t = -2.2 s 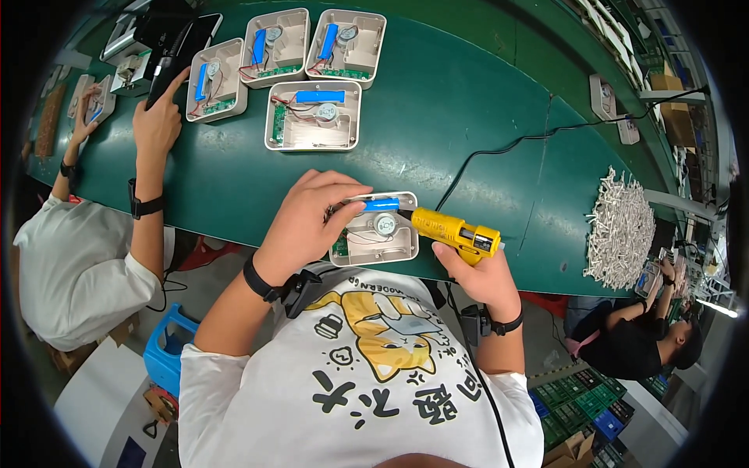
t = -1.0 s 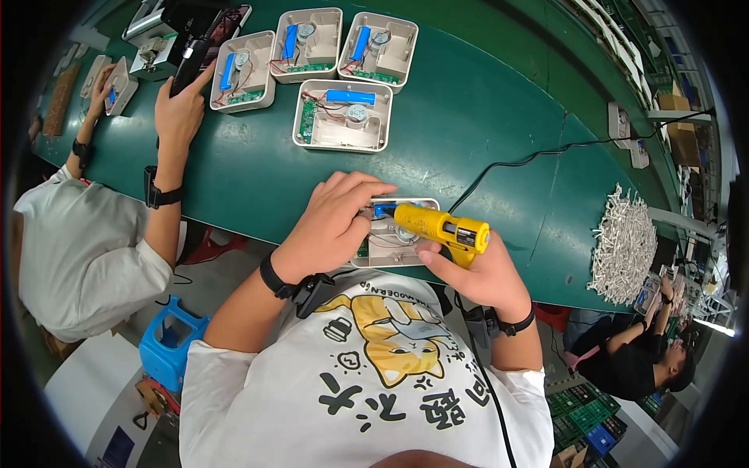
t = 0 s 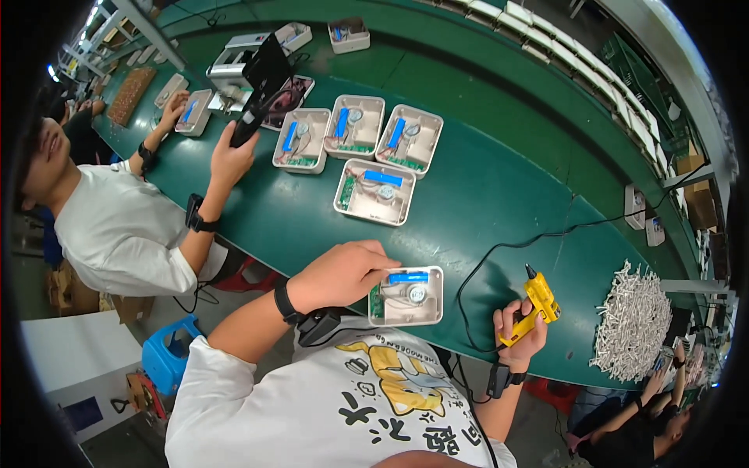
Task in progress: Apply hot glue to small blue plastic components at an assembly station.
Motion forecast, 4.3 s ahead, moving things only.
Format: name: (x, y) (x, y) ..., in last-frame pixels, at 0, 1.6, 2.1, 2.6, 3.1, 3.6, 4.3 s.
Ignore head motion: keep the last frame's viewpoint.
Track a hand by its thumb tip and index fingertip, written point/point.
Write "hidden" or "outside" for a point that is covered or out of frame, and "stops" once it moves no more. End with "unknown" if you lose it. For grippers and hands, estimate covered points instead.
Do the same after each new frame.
yellow hot glue gun: (540, 297) (549, 295) (538, 226) (530, 212) (503, 258) (416, 261) (450, 273)
white plastic housing with electronics: (406, 296) (524, 135) stops
white plastic housing with electronics: (374, 193) (377, 255) (384, 263) (391, 248) (377, 278) (381, 259) (381, 259)
blue cylindrical battery: (383, 179) (387, 240) (399, 245) (404, 227) (388, 240) (333, 247) (377, 251)
left hand: (388, 273)/(403, 265) (362, 282)/(354, 276) (378, 239)/(372, 238) (379, 224)/(379, 219) (368, 254)/(365, 240) (346, 248)/(336, 231) (367, 256)/(365, 234)
right hand: (540, 316)/(525, 311) (552, 306)/(537, 303) (541, 233)/(529, 231) (534, 242)/(518, 240) (496, 272)/(479, 277) (404, 279)/(405, 270) (432, 292)/(438, 289)

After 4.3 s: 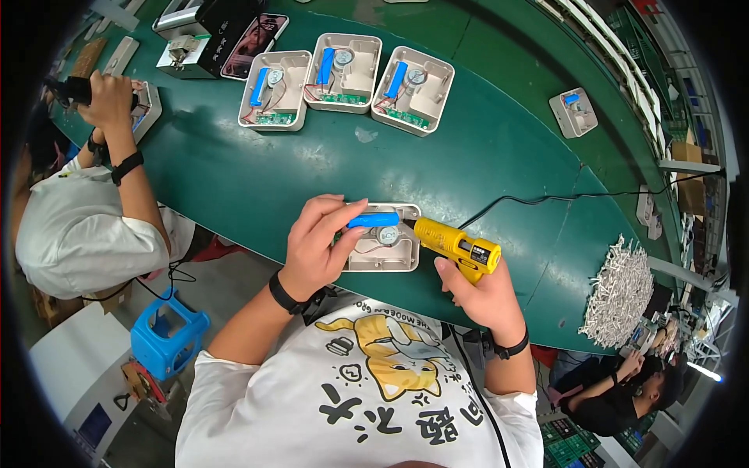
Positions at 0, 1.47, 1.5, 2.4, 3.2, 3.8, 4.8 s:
yellow hot glue gun: (458, 246) (450, 237) (450, 238) (469, 248) (431, 247) (504, 255) (550, 281)
white plastic housing with electronics: (382, 239) (380, 237) (379, 237) (384, 252) (380, 245) (384, 243) (588, 125)
blue cylindrical battery: (373, 220) (410, 218) (408, 218) (361, 241) (369, 231) (396, 234) (601, 106)
left hand: (363, 228)/(361, 205) (360, 214)/(362, 204) (360, 215)/(366, 204) (364, 232)/(382, 208) (347, 235)/(376, 204) (342, 221)/(367, 201) (511, 88)/(513, 60)
right hand: (437, 268)/(442, 263) (434, 255)/(438, 240) (434, 257)/(438, 243) (446, 273)/(447, 267) (411, 269)/(411, 252) (491, 280)/(480, 270) (535, 292)/(529, 282)

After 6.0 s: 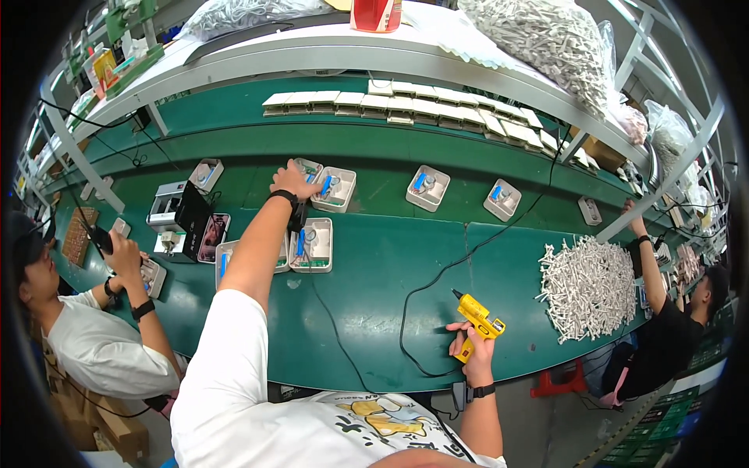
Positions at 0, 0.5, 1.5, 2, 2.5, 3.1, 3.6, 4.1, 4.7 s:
yellow hot glue gun: (479, 317) (490, 321) (452, 268) (445, 264) (438, 261) (455, 294) (460, 301) (457, 295) (415, 329)
white plastic housing with electronics: (311, 245) (311, 245) (311, 245) (311, 245) (311, 245) (311, 245) (319, 250) (348, 345) (352, 347)
white plastic housing with electronics: (334, 188) (357, 232) (283, 291) (278, 287) (276, 293) (267, 302) stops
white plastic housing with electronics: (304, 173) (315, 207) (244, 284) (241, 292) (240, 296) (226, 309) stops
blue cylindrical battery: (301, 242) (301, 242) (301, 242) (301, 242) (301, 242) (301, 242) (307, 244) (348, 332) (345, 325)
left hand: (318, 187)/(289, 163) (321, 233)/(300, 183) (262, 303)/(235, 287) (297, 321)/(277, 301) (292, 324)/(272, 313) (283, 337)/(258, 328) (337, 287)/(327, 269) (342, 352)/(327, 348) (342, 338)/(335, 331)
right hand: (471, 327)/(466, 324) (483, 330)/(476, 329) (480, 310)/(461, 302) (462, 274)/(443, 270) (437, 300)/(437, 284) (458, 301)/(440, 305) (465, 310)/(448, 313) (461, 305)/(445, 308) (415, 339)/(403, 333)

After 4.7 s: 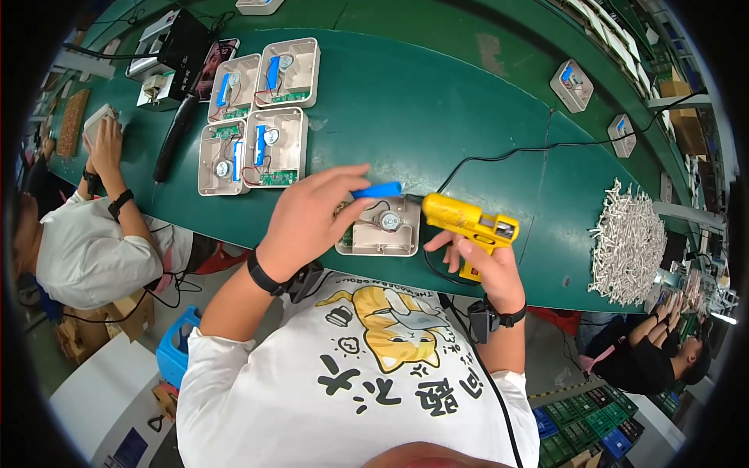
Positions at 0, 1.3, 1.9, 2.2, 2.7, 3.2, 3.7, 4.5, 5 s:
yellow hot glue gun: (469, 221) (458, 223) (461, 225) (459, 222) (456, 231) (445, 235) (421, 223) (538, 233) (534, 233)
white plastic housing with electronics: (379, 226) (379, 226) (379, 226) (380, 223) (378, 223) (377, 222) (373, 222) (425, 129) (525, 19)
white plastic housing with electronics: (260, 5) (260, 5) (260, 5) (260, 5) (260, 5) (260, 5) (260, 5) (260, 5) outside
blue cylindrical battery: (377, 191) (381, 199) (387, 204) (391, 204) (390, 204) (384, 205) (385, 203) (419, 113) outside
left hand: (369, 208)/(361, 197) (369, 205)/(362, 193) (371, 202)/(367, 193) (370, 201)/(373, 190) (369, 202)/(376, 188) (361, 204)/(377, 186) (351, 213)/(376, 184) (389, 114)/(399, 97) (322, 16)/(316, 1)
right hand: (467, 236)/(450, 219) (439, 237)/(439, 228) (444, 241)/(443, 228) (440, 236)/(442, 224) (444, 248)/(439, 234) (435, 249)/(430, 239) (413, 241)/(418, 239) (529, 243)/(520, 241) (520, 240)/(516, 236)

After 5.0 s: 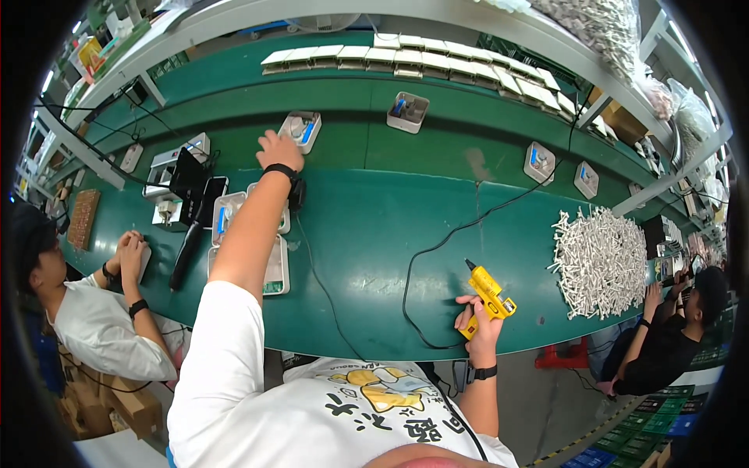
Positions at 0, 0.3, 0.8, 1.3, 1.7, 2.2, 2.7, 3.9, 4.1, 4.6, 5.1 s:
yellow hot glue gun: (489, 292) (490, 298) (476, 296) (482, 295) (428, 312) (376, 294) (418, 295) (432, 291) (451, 286) (466, 284) (468, 286)
white plastic housing with electronics: (300, 131) (328, 145) (348, 305) (355, 305) (355, 305) (355, 305) (355, 305) (367, 306) (351, 308) stops
blue cylindrical battery: (308, 132) (330, 139) (365, 297) (355, 288) (356, 289) (332, 266) (353, 285) (373, 289) (357, 291) stops
left hand: (289, 155)/(282, 141) (324, 160)/(318, 146) (352, 332)/(344, 321) (343, 292)/(340, 286) (349, 297)/(345, 290) (332, 281)/(328, 272) (346, 293)/(344, 280) (362, 287)/(358, 279) (349, 289)/(348, 280) outside outside
right hand: (478, 302)/(474, 301) (475, 309)/(470, 304) (466, 307)/(461, 304) (473, 313)/(467, 306) (419, 329)/(409, 310) (372, 311)/(369, 299) (409, 309)/(407, 307) (427, 306)/(420, 301) (448, 298)/(439, 295) (453, 298)/(446, 294) (456, 301)/(449, 299)

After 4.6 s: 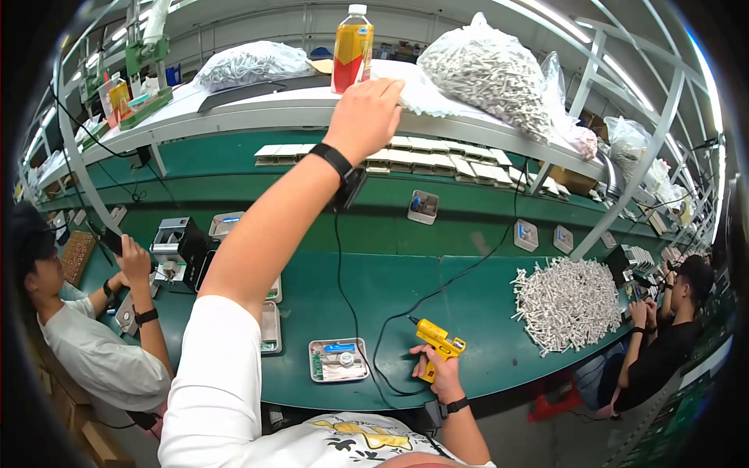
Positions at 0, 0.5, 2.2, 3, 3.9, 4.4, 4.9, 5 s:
yellow hot glue gun: (438, 338) (439, 339) (403, 255) (455, 285) (464, 320) (465, 319) (450, 327) (432, 338)
white housing with dangling electronics: hidden hidden (166, 326) (171, 319) (348, 274) (326, 304) (319, 287) (319, 287)
translucent glue stick: hidden (364, 78) (395, 346) (516, 324) (502, 361) (500, 360) (493, 352) (487, 343)
left hand: (398, 106)/(400, 87) (361, 80)/(361, 73) (241, 326)/(238, 320) (198, 329)/(179, 321) (341, 312)/(345, 290) (306, 325)/(315, 315) (328, 348)/(331, 336) (328, 351)/(329, 339)
right hand: (427, 350)/(421, 349) (431, 352)/(424, 353) (389, 276)/(398, 263) (445, 300)/(447, 294) (455, 333)/(454, 327) (457, 333)/(455, 327) (446, 341)/(441, 334) (425, 353)/(420, 345)

